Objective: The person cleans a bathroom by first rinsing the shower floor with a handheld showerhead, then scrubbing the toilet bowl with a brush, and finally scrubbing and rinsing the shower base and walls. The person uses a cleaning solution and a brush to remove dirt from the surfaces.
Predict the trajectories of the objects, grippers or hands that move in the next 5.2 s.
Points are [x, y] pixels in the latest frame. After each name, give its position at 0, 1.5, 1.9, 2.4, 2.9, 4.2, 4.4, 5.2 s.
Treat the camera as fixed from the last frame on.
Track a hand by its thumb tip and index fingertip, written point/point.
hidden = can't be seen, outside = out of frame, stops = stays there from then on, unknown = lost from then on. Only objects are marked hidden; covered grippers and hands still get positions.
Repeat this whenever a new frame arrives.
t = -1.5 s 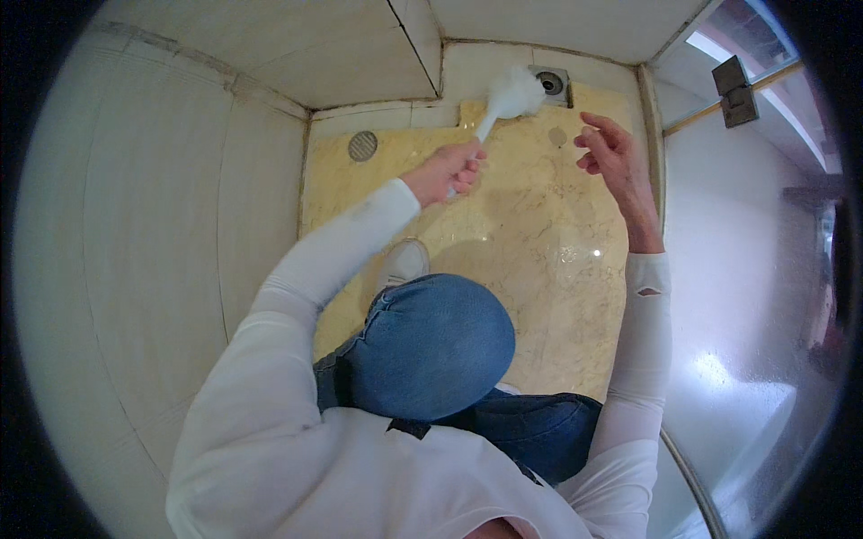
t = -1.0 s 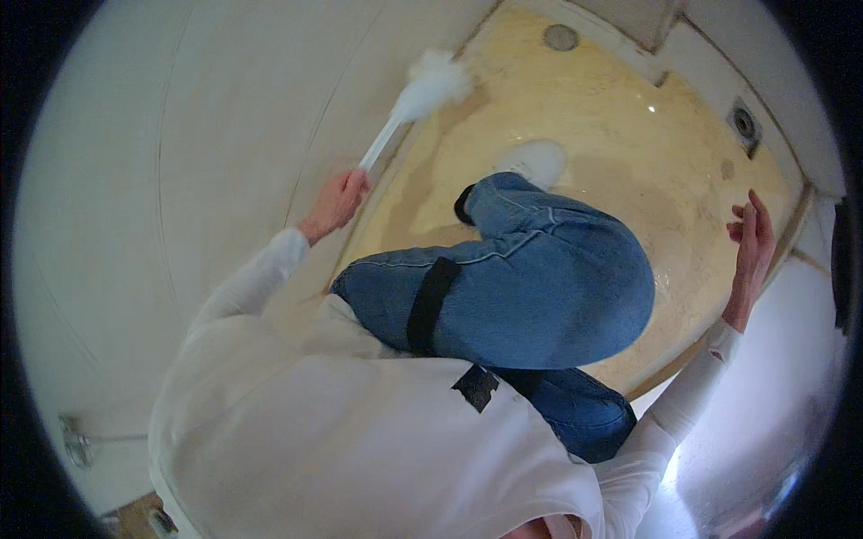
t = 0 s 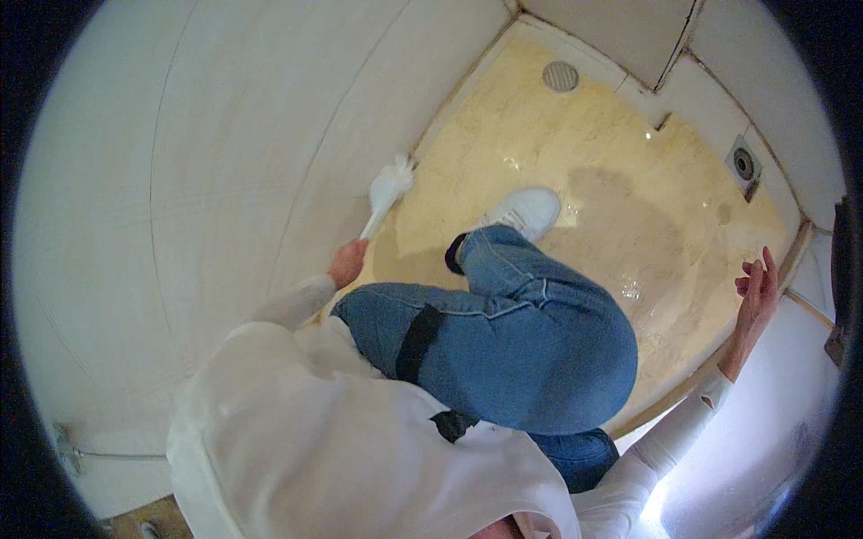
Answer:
white toilet brush: [384, 195] [644, 105] [680, 165] [697, 158] [666, 138] [723, 88] [790, 105] [820, 156]
left hand: [368, 243]/[365, 252] [628, 127]/[618, 139] [632, 168]/[616, 168] [640, 159]/[628, 156] [613, 163]/[604, 163] [664, 87]/[642, 101] [726, 80]/[709, 81] [764, 130]/[772, 124]
right hand: [757, 260]/[763, 245] [799, 268]/[809, 255] [779, 308]/[789, 300] [689, 363]/[708, 349] [533, 446]/[553, 437] [468, 448]/[483, 434] outside [101, 441]/[93, 413]

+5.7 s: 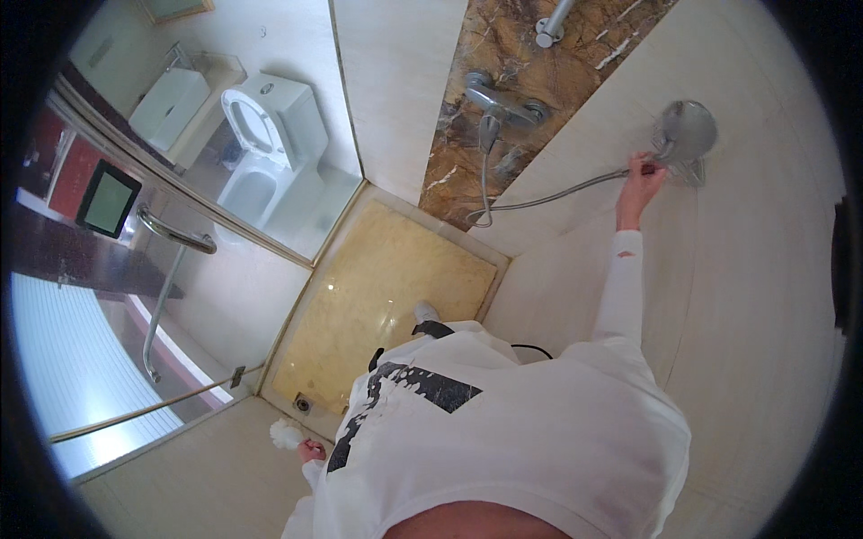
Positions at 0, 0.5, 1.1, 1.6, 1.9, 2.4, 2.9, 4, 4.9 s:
white toilet brush: [290, 437] [302, 463] [307, 462] [301, 456] [301, 456] [300, 457] [292, 449] [328, 473] [327, 469]
chrome handheld showerhead: [680, 136] [447, 123] [457, 156] [465, 181] [488, 191] [539, 228] [563, 238] [444, 198] [364, 269]
left hand: [308, 434]/[305, 439] [317, 460]/[316, 466] [322, 459]/[322, 464] [319, 457]/[319, 461] [319, 458]/[319, 461] [318, 457]/[317, 462] [312, 453]/[312, 459] [349, 468]/[349, 472] [348, 462]/[349, 467]
right hand: [629, 157]/[639, 157] [466, 163]/[477, 152] [462, 199]/[469, 195] [461, 220]/[466, 216] [481, 229]/[486, 226] [524, 259]/[532, 259] [539, 261]/[546, 264] [447, 225]/[456, 227] [396, 284]/[402, 279]

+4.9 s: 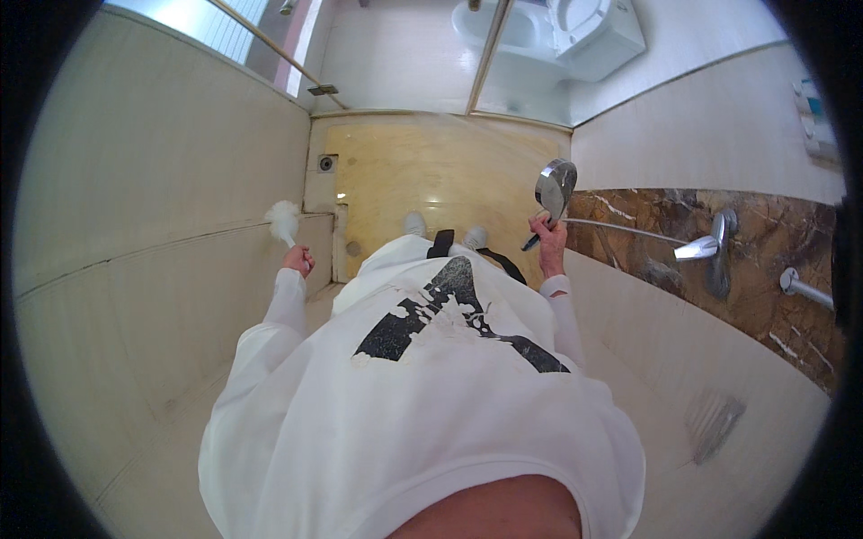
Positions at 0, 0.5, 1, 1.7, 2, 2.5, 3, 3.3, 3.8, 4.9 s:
white toilet brush: [285, 228] [287, 228] [289, 232] [298, 219] [315, 195] [332, 176] [355, 187] [356, 189] [343, 173] [347, 172]
chrome handheld showerhead: [556, 190] [502, 173] [549, 167] [448, 103] [401, 95] [375, 110] [373, 124] [360, 126] [358, 123] [372, 121]
left hand: [303, 245]/[300, 249] [309, 246]/[306, 249] [313, 251]/[313, 252] [318, 237]/[323, 243] [335, 212]/[341, 217] [358, 195]/[348, 197] [382, 214]/[371, 210] [382, 215]/[374, 216] [364, 189]/[378, 196] [367, 188]/[372, 194]
right hand: [532, 219]/[538, 222] [491, 209]/[500, 208] [526, 199]/[535, 203] [452, 139]/[460, 138] [417, 121]/[425, 113] [386, 128]/[391, 123] [384, 141]/[389, 136] [373, 140]/[378, 135] [368, 141]/[373, 137] [381, 140]/[387, 137]

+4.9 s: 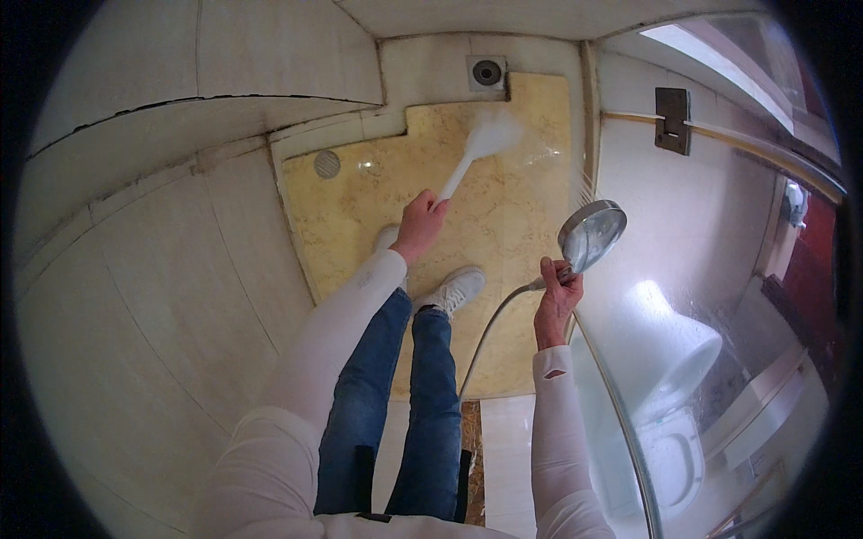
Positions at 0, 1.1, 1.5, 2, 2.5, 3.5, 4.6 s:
white toilet brush: [476, 148] [463, 152] [452, 150] [441, 168] [446, 161] [402, 154] [329, 211]
chrome handheld showerhead: [589, 239] [587, 233] [588, 231] [559, 229] [558, 228] [492, 227] [633, 494]
left hand: [448, 201]/[436, 207] [433, 200]/[425, 228] [417, 212]/[409, 237] [398, 219]/[386, 224] [403, 220]/[386, 239] [379, 207]/[376, 234] [298, 254]/[300, 285]
right hand: [547, 259]/[553, 269] [548, 256]/[556, 266] [550, 254]/[559, 269] [533, 260]/[543, 271] [527, 259]/[536, 262] [501, 262]/[515, 261] [592, 503]/[591, 503]

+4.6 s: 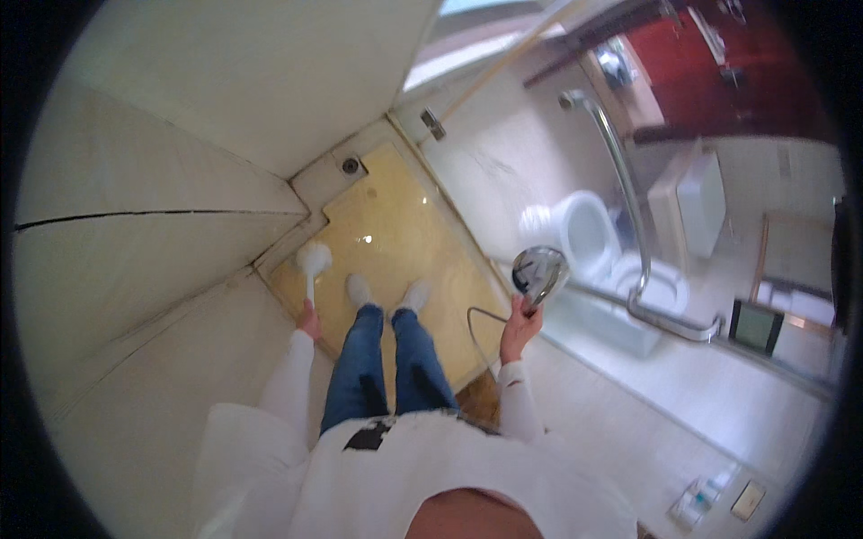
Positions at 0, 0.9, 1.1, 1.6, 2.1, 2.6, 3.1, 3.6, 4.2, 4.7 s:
white toilet brush: [311, 268] [425, 286] [479, 322] [526, 399] [516, 428] [448, 432] [397, 430] [446, 403] [478, 370] [423, 417]
chrome handheld showerhead: [538, 278] [541, 413] [521, 440] [504, 448] [523, 406] [498, 428] [480, 395] [482, 345] [468, 343] [462, 343]
left hand: [306, 297]/[315, 316] [401, 304]/[392, 310] [458, 336]/[452, 332] [488, 412]/[491, 395] [487, 405]/[488, 402] [483, 411]/[491, 406] [461, 393]/[465, 387] [455, 369]/[455, 366] [446, 365]/[447, 363] [437, 367]/[437, 363]
right hand: [516, 297]/[521, 302] [515, 416]/[512, 422] [497, 437]/[493, 443] [483, 440]/[477, 439] [499, 406]/[496, 401] [497, 408]/[499, 401] [381, 415]/[375, 413] [421, 406]/[428, 408] [456, 379]/[460, 377] [405, 419]/[409, 420]

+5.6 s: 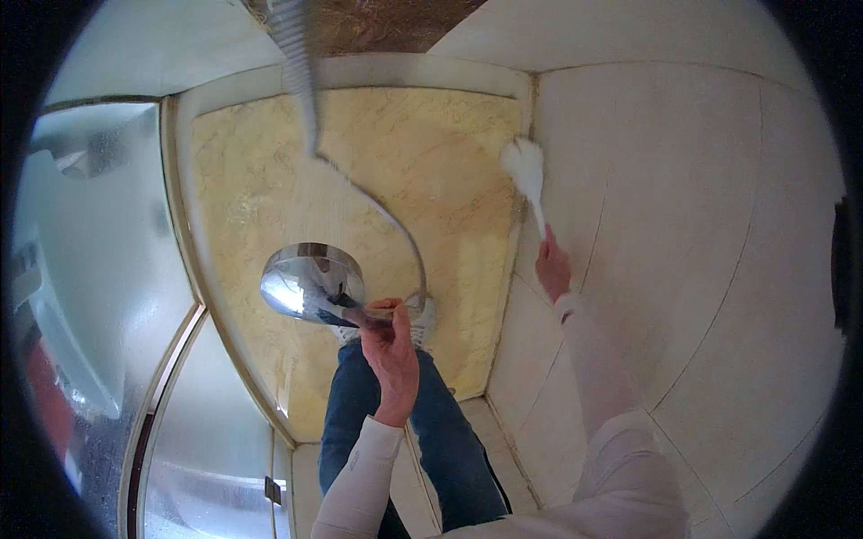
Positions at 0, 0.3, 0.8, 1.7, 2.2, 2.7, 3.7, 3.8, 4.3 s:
white toilet brush: [530, 183] [513, 156] [518, 207] [532, 109] [520, 251] [519, 302] [544, 102] [526, 94] [475, 90]
chrome handheld showerhead: [317, 287] [327, 287] [339, 277] [355, 257] [386, 279] [420, 289] [414, 280] [407, 281] [406, 280]
left hand: [398, 309]/[392, 302] [415, 310]/[409, 305] [417, 307]/[411, 302] [433, 294]/[426, 290] [447, 316]/[442, 309] [462, 319]/[454, 320] [456, 312]/[444, 317] [453, 309]/[442, 314] [453, 307]/[443, 308]
right hand: [539, 245]/[544, 225] [520, 209]/[525, 191] [521, 254]/[528, 234] [549, 146]/[548, 137] [514, 304]/[520, 291] [521, 352]/[527, 338] [575, 135]/[573, 123] [563, 145]/[557, 123] [518, 145]/[505, 114]

